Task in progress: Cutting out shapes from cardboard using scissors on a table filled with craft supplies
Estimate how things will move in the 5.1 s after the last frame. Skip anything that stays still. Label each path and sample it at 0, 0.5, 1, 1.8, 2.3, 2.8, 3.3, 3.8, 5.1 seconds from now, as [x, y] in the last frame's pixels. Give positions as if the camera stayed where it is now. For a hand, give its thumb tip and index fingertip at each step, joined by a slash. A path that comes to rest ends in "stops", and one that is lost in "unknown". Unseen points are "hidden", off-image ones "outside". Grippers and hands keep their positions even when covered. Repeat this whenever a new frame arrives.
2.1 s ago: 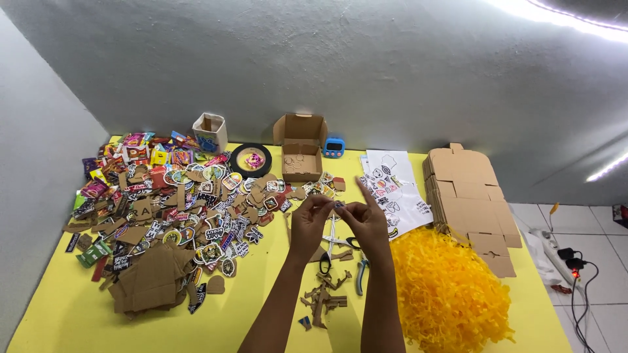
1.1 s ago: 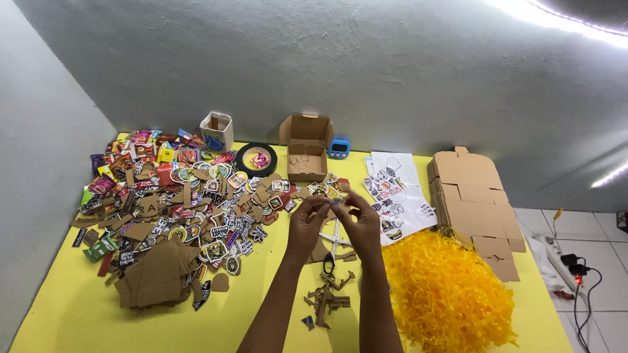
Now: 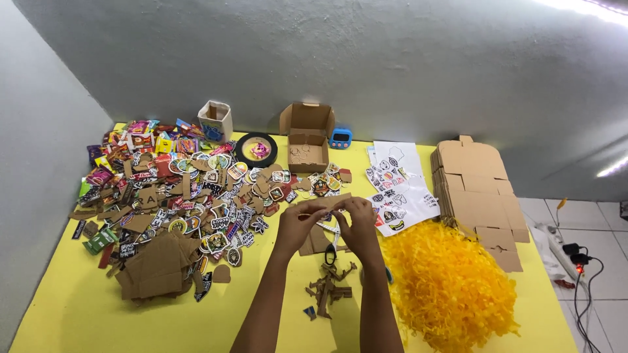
small blue-purple sticker: [329, 212] [302, 206] [297, 208] [292, 215] [299, 217] [317, 220] [321, 221] stops
left hand: [328, 212]/[326, 206] [300, 206]/[296, 199] [297, 210]/[292, 204] [291, 214]/[286, 209] [299, 214]/[296, 211] [316, 217]/[312, 213] [319, 216]/[315, 212] [319, 216]/[316, 212] [326, 216]/[320, 213]
right hand: [336, 212]/[334, 209] [333, 254]/[347, 228] [340, 248]/[355, 225] [341, 245]/[346, 229] [323, 251]/[313, 225] [328, 262]/[321, 233] [330, 256]/[323, 231] stops

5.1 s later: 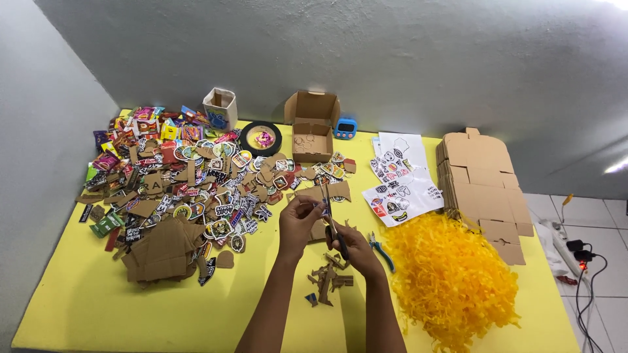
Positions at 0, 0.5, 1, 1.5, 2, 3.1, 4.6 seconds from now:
small blue-purple sticker: [323, 208] [325, 208] [301, 180] [290, 168] [262, 171] [320, 201] [334, 223]
scissors with black and red handles: [331, 222] [332, 221] [342, 220] [329, 220] [346, 213] [365, 204] [365, 204]
left hand: [326, 204]/[320, 201] [328, 204]/[322, 201] [316, 198]/[301, 180] [331, 202]/[286, 171] [296, 193]/[257, 173] [336, 241]/[315, 196] [303, 228]/[299, 215]
right hand: [330, 240]/[323, 220] [331, 239]/[326, 217] [328, 235]/[340, 204] [326, 230]/[338, 201] [343, 228]/[355, 202] [328, 213]/[324, 203] [335, 219]/[334, 218]

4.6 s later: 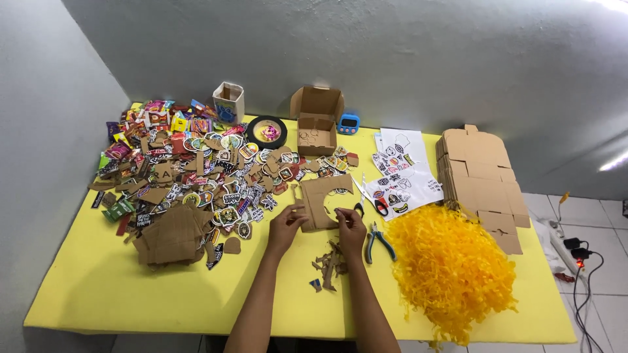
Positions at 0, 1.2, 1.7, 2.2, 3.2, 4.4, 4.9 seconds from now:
small blue-purple sticker: [339, 214] [338, 212] [339, 211] [349, 212] [344, 201] [331, 197] [331, 198]
cardboard sheet with round cutout: [315, 203] [315, 203] [316, 202] [311, 203] [305, 227] stops
left hand: [308, 218]/[304, 206] [310, 225]/[303, 222] [311, 218]/[304, 209] [321, 233]/[301, 197] [318, 218]/[323, 206] [316, 222]/[324, 209] [319, 213]/[328, 208]
right hand: [339, 210]/[338, 209] [340, 212]/[338, 209] [341, 213]/[350, 202] [349, 212]/[350, 211] [350, 203]/[349, 203] [337, 199]/[343, 189] [335, 198]/[342, 188]

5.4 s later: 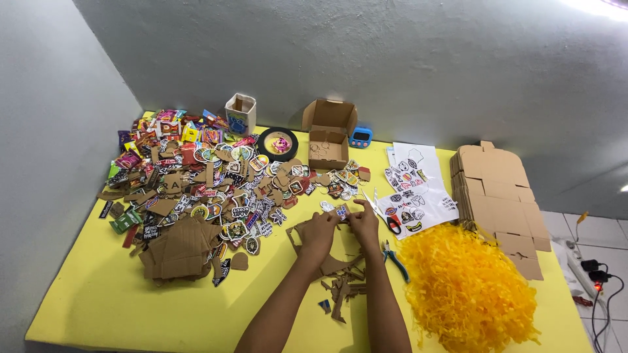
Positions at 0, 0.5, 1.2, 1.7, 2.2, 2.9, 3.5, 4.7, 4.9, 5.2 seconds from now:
small blue-purple sticker: [341, 212] [343, 212] [339, 211] [342, 210] [340, 211] [341, 210] [341, 212] [341, 197] [330, 187] [324, 196]
scissors with black and red handles: [378, 211] [378, 211] [378, 211] [378, 211] [378, 211] [378, 211] [378, 209] [378, 217] [382, 216] [347, 239]
cardboard sheet with round cutout: [315, 245] [315, 245] [314, 245] [314, 245] [313, 243] [314, 243] [314, 244] [321, 244] [314, 237] [297, 246]
left hand: [331, 225]/[339, 225] [333, 227]/[338, 229] [340, 224]/[338, 227] [336, 222]/[339, 226] [331, 222]/[334, 218] [334, 221]/[336, 222] [333, 226]/[335, 224] [334, 221]/[328, 200] [326, 211]/[319, 190] [312, 216]/[312, 190]
right hand: [347, 214]/[353, 202] [347, 216]/[357, 204] [340, 203]/[355, 204] [346, 213]/[353, 205] [346, 210]/[352, 205] [344, 211]/[354, 206] [365, 209]/[366, 205] [363, 222]/[370, 210] [366, 222]/[374, 205] [344, 260]/[342, 242]

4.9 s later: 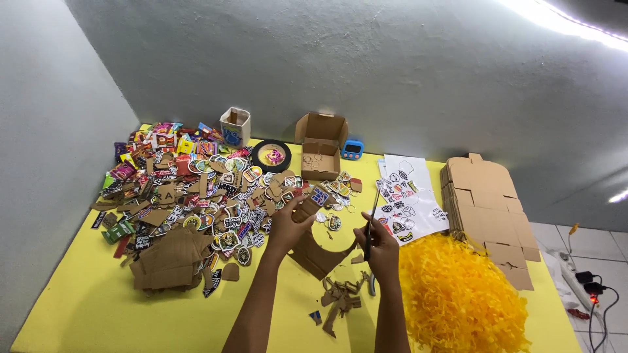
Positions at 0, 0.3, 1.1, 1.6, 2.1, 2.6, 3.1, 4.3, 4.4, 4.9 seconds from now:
small blue-purple sticker: [320, 197] [314, 206] [331, 222] [331, 222] hidden hidden hidden [340, 242] [339, 243] [337, 252]
scissors with black and red handles: [370, 226] [336, 249] [330, 249] [329, 248] [330, 252] [362, 237] stops
cardboard sheet with round cutout: [304, 247] [286, 256] [294, 270] [292, 268] [294, 267] [281, 266] stops
left hand: [316, 221]/[309, 200] [302, 226]/[302, 201] [317, 241]/[313, 219] [316, 238]/[314, 218] [316, 239]/[314, 221] [315, 233]/[324, 220] [324, 228]/[335, 224] [339, 241]/[337, 239] [337, 242]/[336, 239] [335, 254]/[334, 250]
right hand: [354, 231]/[363, 215] [333, 270]/[332, 252] [321, 263]/[320, 248] [321, 260]/[318, 254] [321, 262]/[320, 256] [349, 241]/[353, 233] [349, 241]/[353, 233] [342, 245]/[353, 230] [340, 246]/[351, 232] [339, 247]/[350, 234]

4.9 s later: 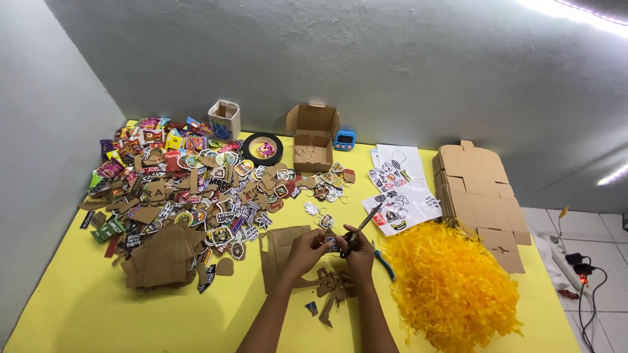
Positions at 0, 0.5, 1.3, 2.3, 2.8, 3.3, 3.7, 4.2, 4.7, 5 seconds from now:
small blue-purple sticker: [333, 243] [314, 224] [305, 220] [306, 222] [306, 219] [309, 220] [309, 221] [313, 223] stops
scissors with black and red handles: [359, 229] [343, 235] [318, 240] [319, 242] [320, 243] [321, 242] [323, 240] stops
left hand: [330, 245]/[329, 241] [314, 226]/[304, 210] [308, 222]/[304, 218] [311, 225]/[310, 222] [310, 220]/[309, 211] [312, 223]/[312, 211] [312, 222]/[310, 204] [316, 226]/[312, 205] stops
right hand: [335, 238]/[345, 225] [325, 248]/[332, 228] [307, 255]/[311, 255] [310, 255]/[305, 246] [312, 259]/[306, 238] [312, 258]/[315, 259] [314, 257]/[310, 238] [317, 255]/[311, 239] [319, 255]/[314, 237] [320, 253]/[313, 246]

